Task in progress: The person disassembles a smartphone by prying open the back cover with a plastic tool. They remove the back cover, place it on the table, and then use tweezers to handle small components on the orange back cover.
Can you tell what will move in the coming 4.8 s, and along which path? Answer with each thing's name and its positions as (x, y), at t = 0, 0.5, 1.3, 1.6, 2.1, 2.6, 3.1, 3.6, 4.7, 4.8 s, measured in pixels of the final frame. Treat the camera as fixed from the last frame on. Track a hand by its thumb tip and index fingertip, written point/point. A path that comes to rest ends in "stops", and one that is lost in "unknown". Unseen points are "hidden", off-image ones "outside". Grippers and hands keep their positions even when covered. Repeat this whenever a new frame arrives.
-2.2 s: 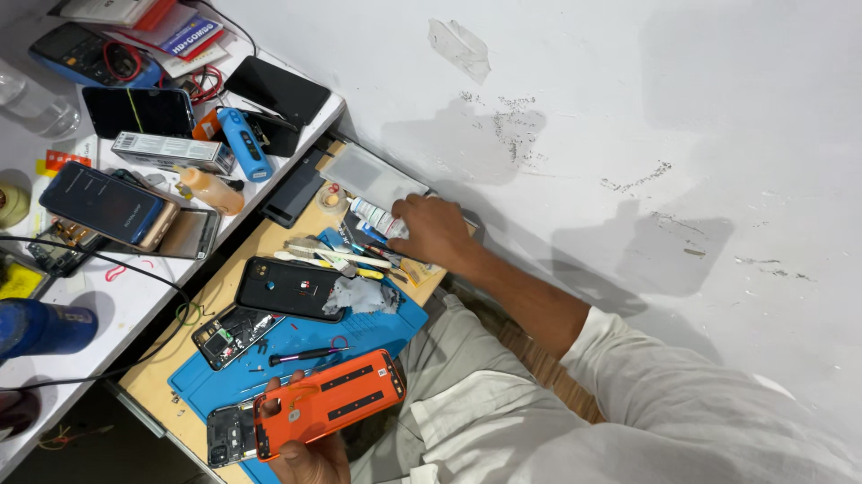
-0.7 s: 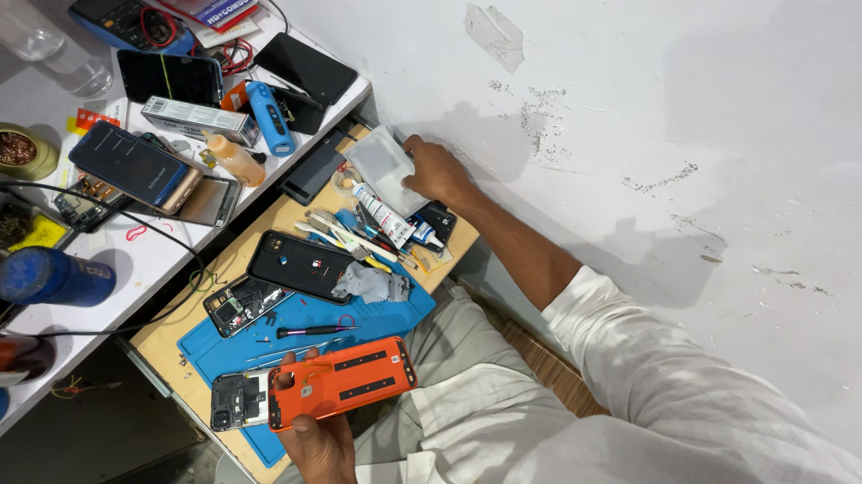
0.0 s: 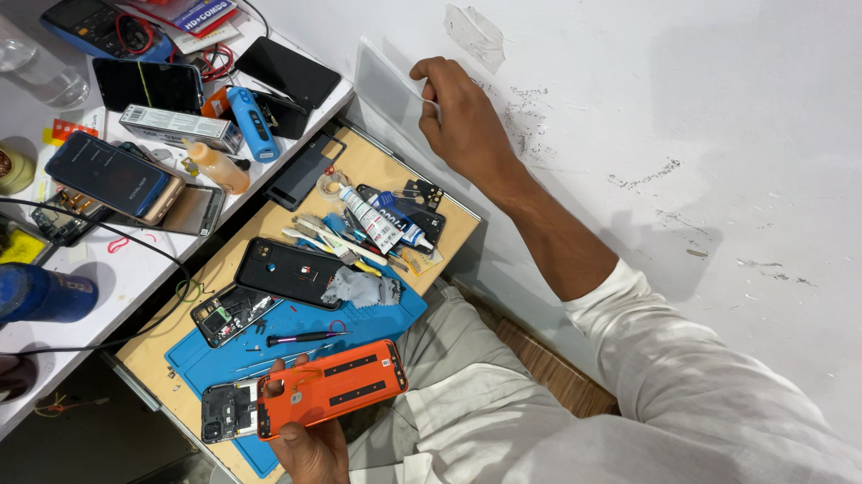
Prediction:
orange phone back cover: (333, 387) (338, 417) (325, 449) (326, 451) (323, 455) (323, 456) (328, 451) (321, 457) (319, 463) (316, 464)
translucent white plastic pouch: (397, 97) (395, 153) (403, 142) (400, 143) (411, 117) (418, 194) (398, 150) (378, 159) (370, 178) (366, 180)
left hand: (284, 432)/(277, 373) (268, 463)/(292, 389) (241, 481)/(290, 397) outside/(287, 401) (234, 480)/(285, 403) (238, 480)/(285, 405) (242, 481)/(293, 400) outside/(283, 406) outside/(281, 409) outside/(278, 411)
right hand: (428, 112)/(417, 80) (429, 146)/(411, 124) (439, 132)/(426, 122) (438, 133)/(425, 121) (438, 130)/(442, 104) (447, 206)/(442, 212) (431, 147)/(427, 124) (402, 150)/(400, 137) (404, 173)/(407, 151) (401, 174)/(405, 150)

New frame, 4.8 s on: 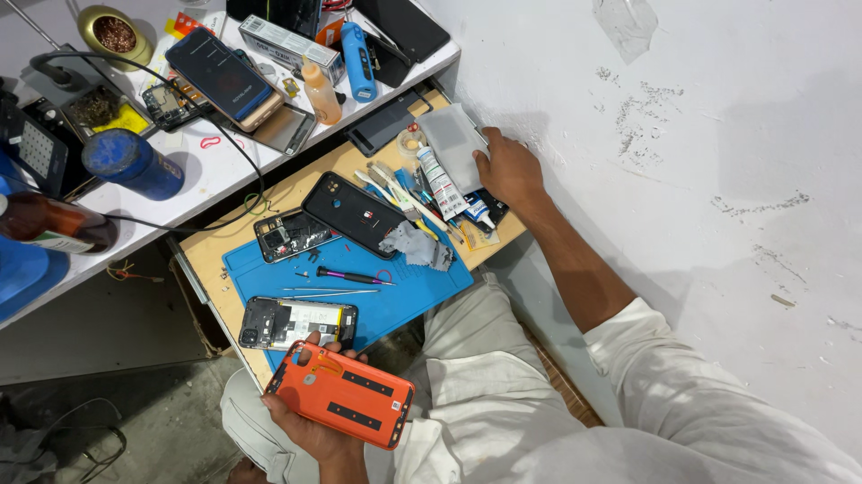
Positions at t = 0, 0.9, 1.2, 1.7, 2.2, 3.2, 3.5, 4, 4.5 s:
orange phone back cover: (339, 394) (336, 398) (344, 396) (348, 392) (325, 372) (330, 310) (295, 328) (303, 328) (303, 328)
white glue tube: (442, 184) (456, 134) (458, 140) (470, 138) (466, 149) stops
black phone back cover: (356, 215) (356, 215) (356, 215) (356, 215) (356, 215) (356, 215) (356, 215) (351, 212) (369, 176)
left hand: (261, 398)/(313, 338) (259, 404)/(311, 341) (265, 400)/(314, 345) (269, 394)/(320, 337) (262, 359)/(305, 306) (218, 430)/(227, 414) (275, 397)/(286, 384) (301, 365)/(309, 356) (345, 274)/(331, 269)
right hand: (478, 153)/(487, 132) (452, 145)/(464, 124) (452, 156)/(463, 133) (446, 183)/(454, 134) (381, 312)/(371, 254) (376, 336)/(371, 262) (333, 359)/(320, 292) (384, 259)/(388, 251) (411, 224)/(417, 213)

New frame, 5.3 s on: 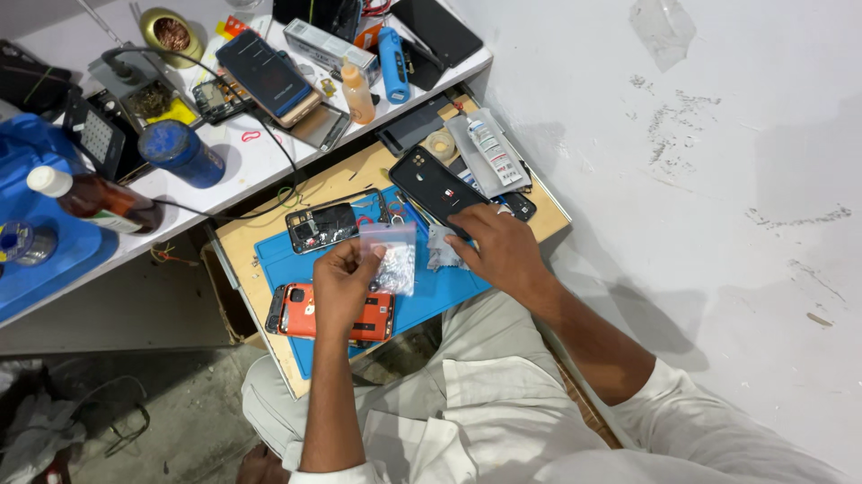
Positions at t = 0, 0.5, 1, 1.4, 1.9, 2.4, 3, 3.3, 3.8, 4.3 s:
small clear zip bag: (389, 259) (396, 292) (393, 294) (398, 292) (373, 270) (378, 262) (387, 236) (381, 240) (379, 251) (430, 198)
left hand: (382, 251)/(381, 251) (422, 305)/(415, 294) (401, 296)/(405, 300) (389, 278)/(398, 290) (384, 272)/(378, 289) (384, 269)/(377, 283) (332, 255)/(349, 243) (366, 252)/(374, 244) (377, 251)/(382, 247) (431, 193)/(429, 193)
right hand: (449, 240)/(453, 220) (416, 305)/(408, 292) (412, 316)/(408, 297) (406, 275)/(401, 282) (397, 286)/(392, 279) (404, 267)/(407, 263) (415, 242)/(405, 222) (410, 245)/(399, 228) (412, 261)/(407, 248) (494, 225)/(496, 221)

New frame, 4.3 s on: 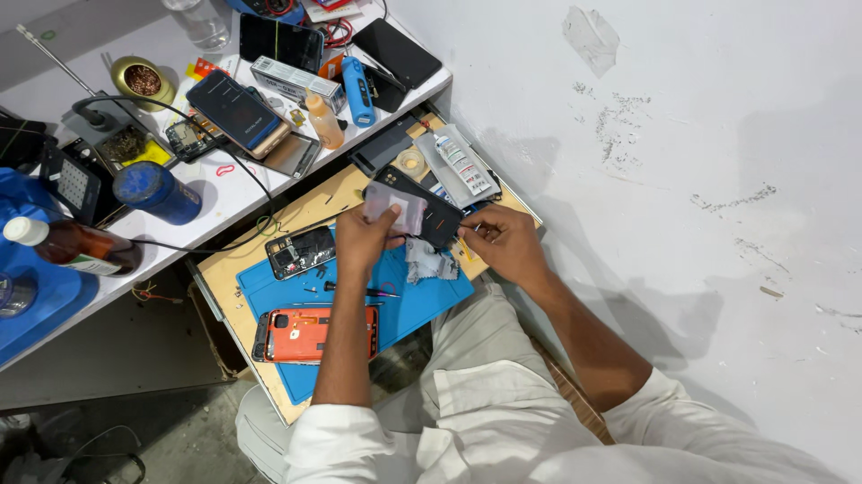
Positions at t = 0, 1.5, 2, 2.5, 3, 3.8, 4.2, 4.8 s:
orange phone back cover: (321, 335) (339, 324) (343, 308) (378, 314) (369, 324) (381, 326) (389, 327) (394, 336)
left hand: (398, 205)/(398, 205) (292, 330)/(288, 336) (293, 331)/(286, 282) (359, 347)/(327, 281) (352, 364)/(324, 290) (363, 368)/(331, 290) (351, 373)/(338, 291) (372, 371)/(345, 295)
right hand: (462, 230)/(464, 226) (364, 298)/(365, 295) (361, 279)/(364, 276) (362, 278)/(354, 269) (360, 297)/(355, 286) (370, 303)/(377, 293) (372, 306)/(383, 295) (375, 313)/(361, 286)

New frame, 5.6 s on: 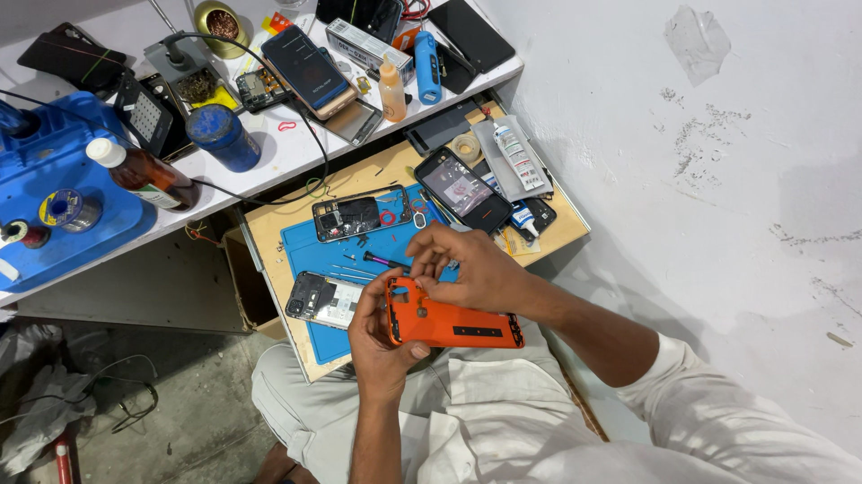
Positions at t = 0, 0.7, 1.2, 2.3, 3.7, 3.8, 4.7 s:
left hand: (424, 350)/(397, 272) (431, 350)/(397, 273) (433, 347)/(401, 273) (453, 345)/(406, 273) (414, 360)/(398, 281) (390, 351)/(397, 286) (406, 297)/(408, 293)
right hand: (423, 287)/(412, 256) (431, 287)/(419, 253) (425, 289)/(420, 255) (421, 285)/(425, 257) (434, 298)/(432, 264) (433, 298)/(432, 265) (423, 300)/(431, 272)

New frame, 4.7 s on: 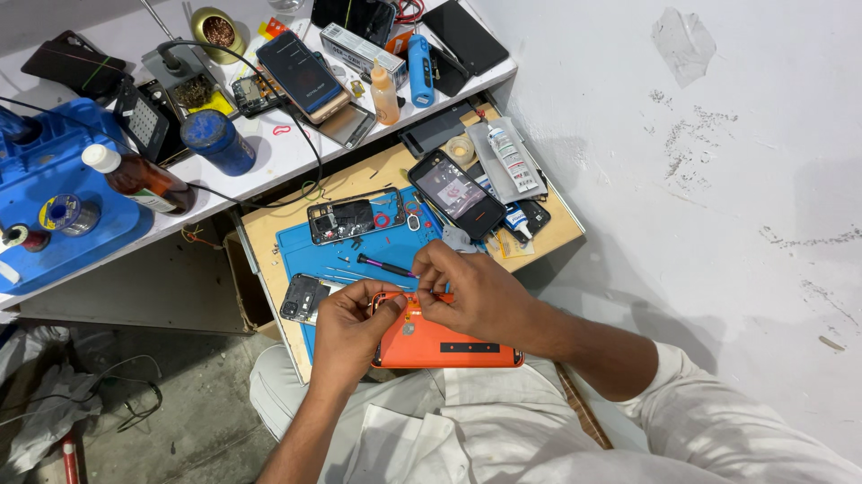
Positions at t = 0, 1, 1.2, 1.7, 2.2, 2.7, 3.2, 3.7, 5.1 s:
orange phone back cover: (444, 335) (444, 338) (444, 339) (445, 342) (449, 359) stops
left hand: (401, 299)/(404, 296) (397, 305)/(399, 298) (397, 304)/(399, 297) (398, 306)/(400, 303) (394, 325)/(393, 324) stops
right hand: (417, 302)/(424, 274) (415, 305)/(423, 277) (415, 305)/(423, 277) (416, 309)/(424, 281) (419, 328)/(419, 295) stops

